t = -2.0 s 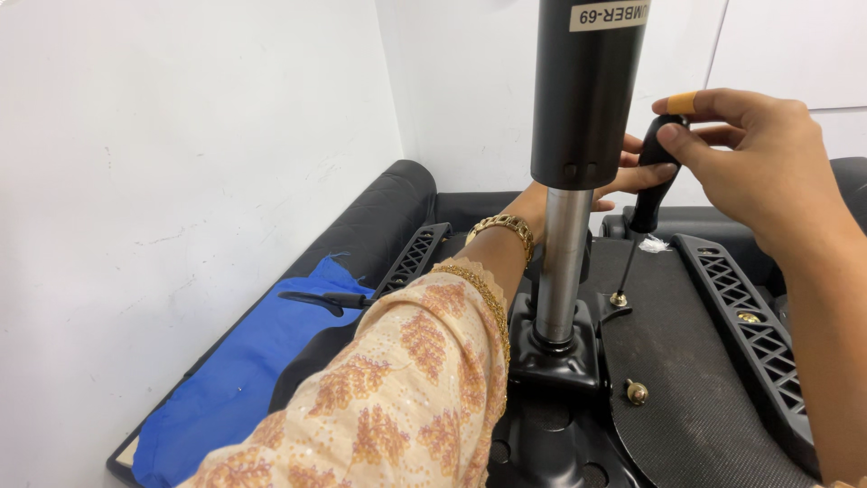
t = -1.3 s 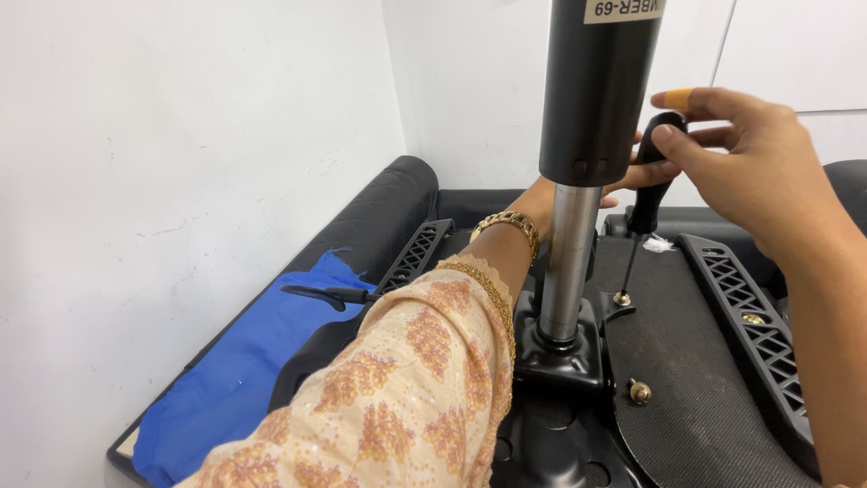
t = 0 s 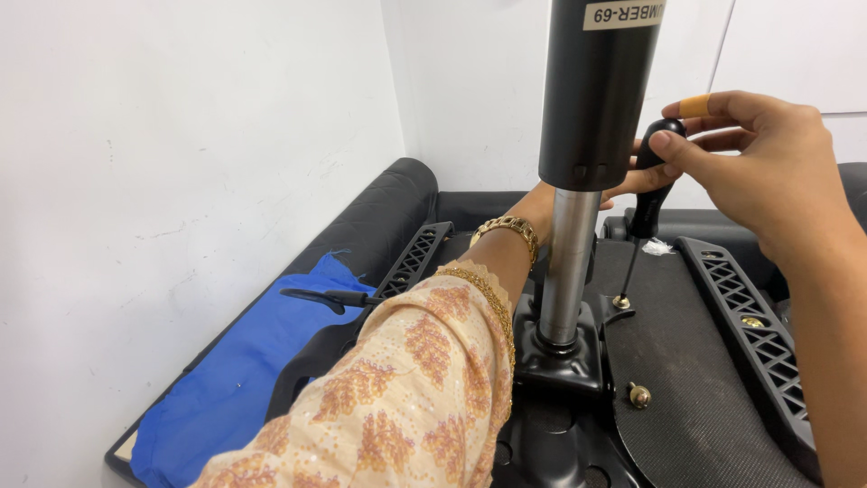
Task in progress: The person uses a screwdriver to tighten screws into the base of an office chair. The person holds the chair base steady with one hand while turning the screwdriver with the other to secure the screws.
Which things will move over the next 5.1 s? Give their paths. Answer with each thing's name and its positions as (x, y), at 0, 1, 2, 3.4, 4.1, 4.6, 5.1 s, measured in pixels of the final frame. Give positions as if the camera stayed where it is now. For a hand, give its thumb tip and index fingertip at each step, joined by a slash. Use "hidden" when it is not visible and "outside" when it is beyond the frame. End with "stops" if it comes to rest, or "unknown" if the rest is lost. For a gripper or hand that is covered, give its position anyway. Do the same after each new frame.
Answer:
left hand: (650, 173)/(629, 171) (678, 164)/(662, 146) (680, 187)/(670, 156) (680, 183)/(670, 161) (660, 191)/(627, 183) (690, 174)/(679, 155) (682, 181)/(661, 168)
right hand: (668, 143)/(685, 115) (673, 141)/(688, 112) (665, 143)/(685, 115) (667, 137)/(684, 119) (671, 140)/(670, 101) (665, 141)/(669, 105) (691, 137)/(687, 114)

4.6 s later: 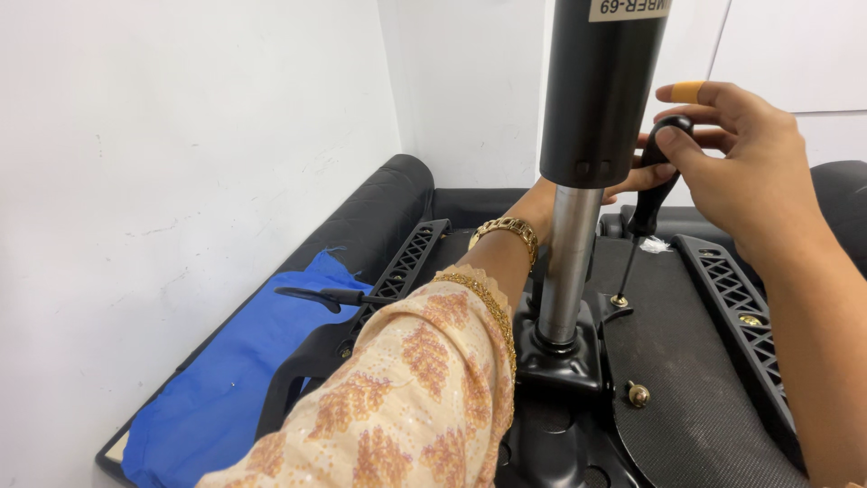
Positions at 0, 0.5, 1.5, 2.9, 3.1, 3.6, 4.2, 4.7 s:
left hand: (685, 169)/(673, 150) (677, 175)/(656, 163) (659, 161)/(651, 177) (672, 168)/(668, 175) (676, 185)/(674, 158) (675, 187)/(670, 149) (676, 176)/(661, 155) (677, 191)/(665, 151)
right hand: (661, 135)/(665, 99) (686, 131)/(682, 109) (678, 136)/(691, 101) (677, 118)/(687, 100) (670, 125)/(694, 104) (660, 131)/(682, 115) (685, 128)/(684, 107) (675, 124)/(718, 70)

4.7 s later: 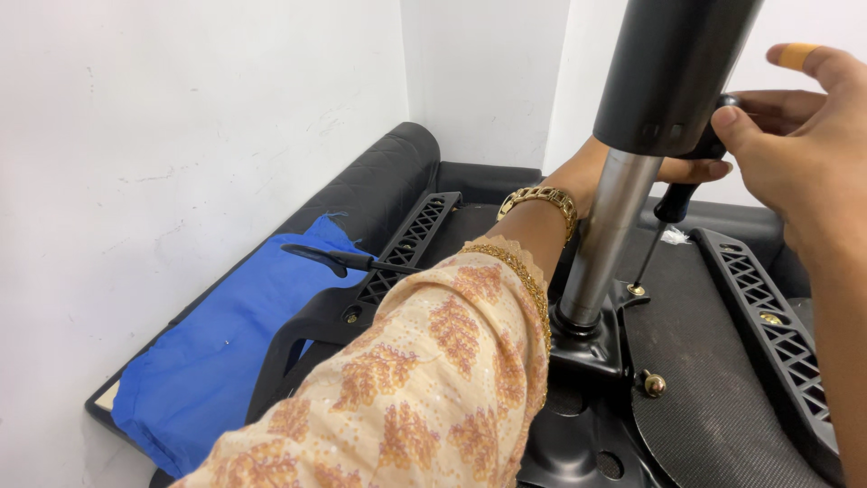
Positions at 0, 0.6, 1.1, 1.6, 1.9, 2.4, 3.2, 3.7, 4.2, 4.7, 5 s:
black-handled screwdriver: (680, 190) (676, 190) (685, 191) (690, 193) (694, 194) (731, 328) stops
brass screw with washer: (653, 384) (653, 384) (653, 384) (653, 384) (653, 384) (653, 384) (741, 304) (601, 263) (517, 238) (520, 252) (518, 258)
left hand: (727, 181)/(712, 140) (735, 171)/(721, 131) (729, 177)/(710, 136) (728, 177)/(713, 132) (727, 180)/(712, 135) (660, 117)/(672, 131) (581, 178)/(577, 195) (547, 229)/(552, 235) (526, 228)/(525, 233) (522, 244)/(516, 252) (526, 249)/(520, 258)
right hand: (731, 109)/(786, 52) (724, 105)/(789, 41) (731, 118)/(772, 55) (707, 110)/(809, 54) (711, 136)/(786, 63) (743, 410)/(707, 343) (737, 298)/(739, 277) (554, 242)/(589, 208) (791, 206)/(829, 191) (819, 251)/outside (784, 247)/(829, 237)

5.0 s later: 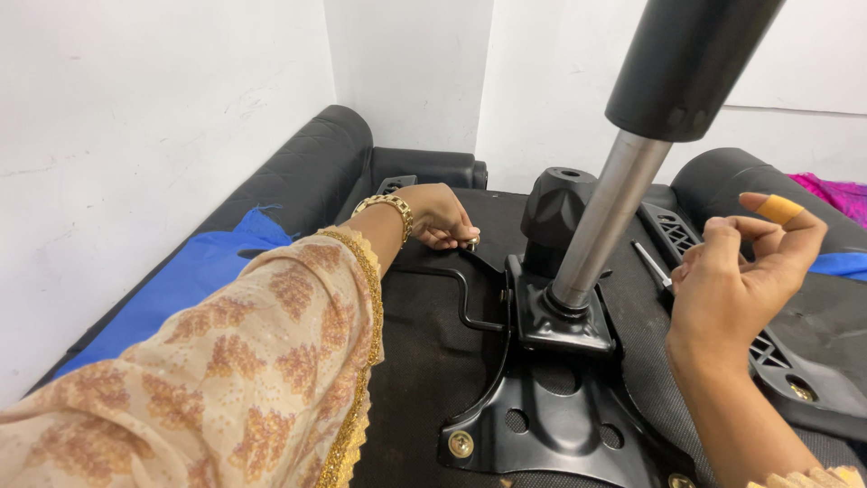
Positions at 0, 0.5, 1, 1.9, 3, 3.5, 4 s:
black-handled screwdriver: (667, 287) (667, 287) (667, 287) (683, 297) (488, 110) (456, 145) (478, 142)
left hand: (480, 234)/(474, 243) (479, 239)/(467, 239) (474, 248)/(470, 240) (478, 232)/(464, 233) (449, 238)/(462, 222) (453, 244)/(487, 211) (454, 246)/(490, 212)
right hand: (718, 219)/(754, 208) (706, 225)/(737, 212) (700, 236)/(730, 210) (667, 328)/(661, 272) (480, 56)/(542, 39) (473, 113)/(544, 38) (467, 117)/(515, 43)

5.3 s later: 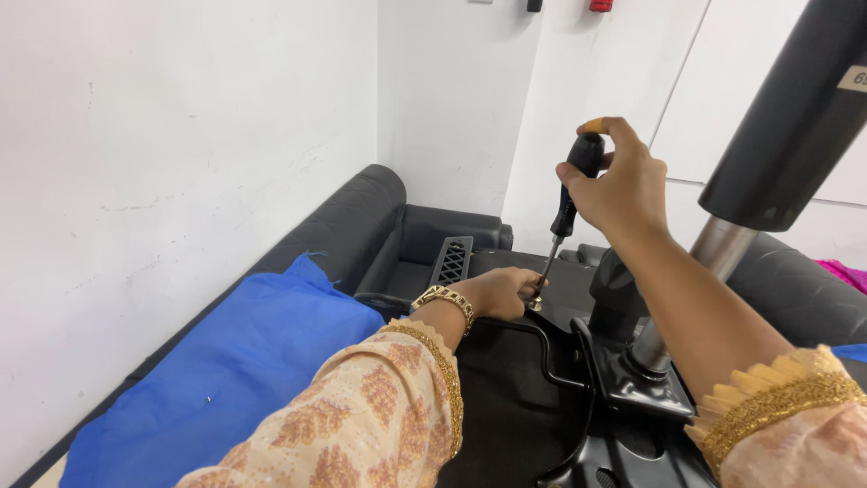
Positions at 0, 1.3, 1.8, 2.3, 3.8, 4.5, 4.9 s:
left hand: (510, 308)/(542, 280) (535, 263)/(556, 258) (579, 256)/(560, 245) (573, 236)/(556, 228) (576, 237)/(562, 234) (550, 311)/(550, 299) (550, 313)/(545, 306)
right hand: (559, 170)/(584, 135) (571, 168)/(602, 142) (577, 170)/(597, 143) (572, 171)/(575, 141) (546, 150)/(561, 137) (553, 126)/(563, 135) (532, 134)/(543, 164)

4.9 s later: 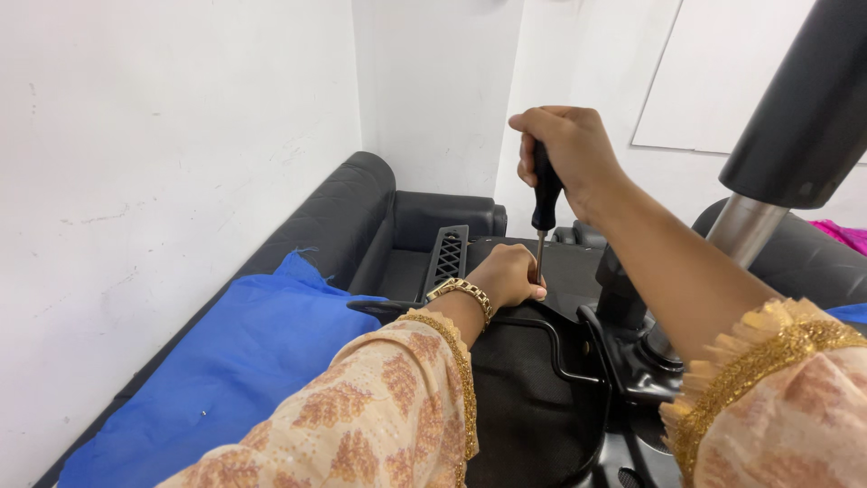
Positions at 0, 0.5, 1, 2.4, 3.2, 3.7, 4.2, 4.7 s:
black-handled screwdriver: (546, 199) (552, 196) (547, 195) (596, 138) (591, 163) (572, 195) (566, 198) (566, 199)
right hand: (518, 109)/(531, 142) (525, 116)/(562, 119) (537, 144)/(547, 110) (601, 82)/(628, 31) (600, 105)/(626, 46) (579, 133)/(600, 101) (575, 141)/(594, 109) (566, 139)/(589, 108)

